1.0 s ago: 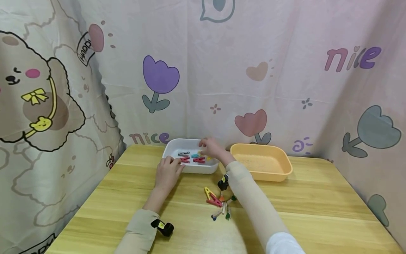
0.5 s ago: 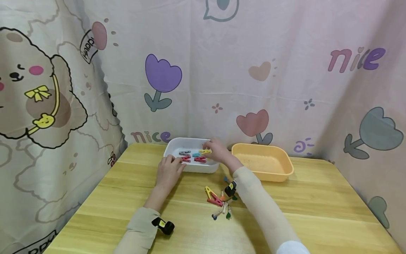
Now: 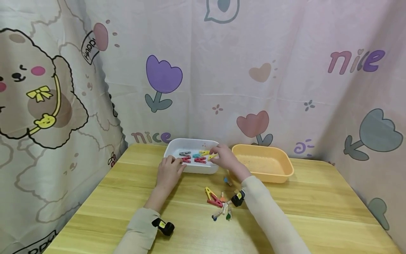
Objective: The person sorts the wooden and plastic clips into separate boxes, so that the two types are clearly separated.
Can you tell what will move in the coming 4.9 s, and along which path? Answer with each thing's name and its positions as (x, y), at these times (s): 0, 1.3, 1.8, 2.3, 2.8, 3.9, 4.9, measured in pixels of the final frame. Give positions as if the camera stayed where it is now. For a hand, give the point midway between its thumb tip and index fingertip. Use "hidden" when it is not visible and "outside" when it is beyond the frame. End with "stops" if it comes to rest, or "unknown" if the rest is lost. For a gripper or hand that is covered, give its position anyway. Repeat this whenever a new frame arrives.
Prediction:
yellow plastic clip: (210, 193) (210, 193) (210, 193) (210, 193) (209, 192) (208, 191) (210, 181)
right hand: (206, 158) (209, 175) (208, 185) (205, 191) (204, 192) (203, 192) (204, 183)

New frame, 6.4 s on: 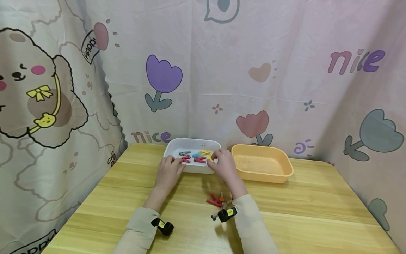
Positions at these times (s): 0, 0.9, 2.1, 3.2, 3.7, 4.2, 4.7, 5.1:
yellow plastic clip: (210, 160) (210, 150) (209, 153) stops
right hand: (206, 162) (206, 153) (207, 148) (212, 151) (212, 157) (211, 164) (212, 173) (211, 183)

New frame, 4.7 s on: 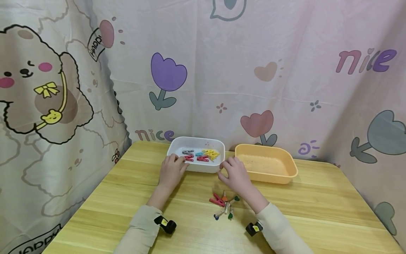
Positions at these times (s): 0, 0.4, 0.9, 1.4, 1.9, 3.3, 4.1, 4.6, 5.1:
red plastic clip: (218, 201) (218, 201) (218, 201) (217, 200) (217, 200) (211, 189) (211, 173) (210, 162) (212, 153)
right hand: (216, 172) (214, 182) (213, 194) (215, 204) (215, 205) (209, 194) (208, 177) (209, 166) (210, 157)

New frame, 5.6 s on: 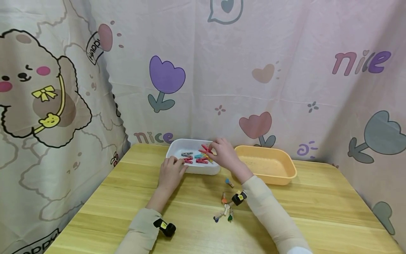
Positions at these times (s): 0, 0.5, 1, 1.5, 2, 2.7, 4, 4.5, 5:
red plastic clip: (207, 150) (202, 148) (199, 147) (199, 151) (200, 152) hidden hidden hidden hidden
right hand: (204, 154) (199, 152) (195, 152) (193, 152) (196, 151) (207, 150) (250, 155) (266, 162) (271, 168)

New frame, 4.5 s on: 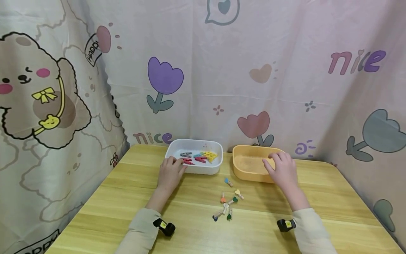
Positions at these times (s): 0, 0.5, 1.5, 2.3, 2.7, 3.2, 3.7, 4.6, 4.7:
wooden clip with dark blue decoration: (218, 216) (218, 216) (218, 216) (218, 216) (218, 216) (218, 213) (219, 213) (218, 206) (219, 204)
right hand: (264, 161) (269, 167) (271, 174) stops

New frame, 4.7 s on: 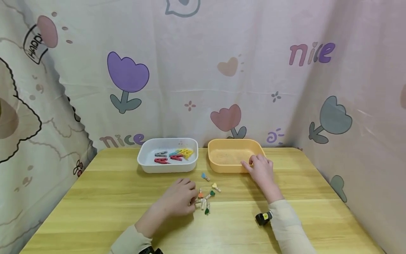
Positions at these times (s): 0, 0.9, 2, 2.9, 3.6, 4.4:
wooden clip with dark blue decoration: (196, 202) (201, 186) (207, 162) (215, 144) (216, 139) (219, 141)
left hand: (187, 205) (192, 189) (199, 162) (206, 143) (208, 140) (211, 144)

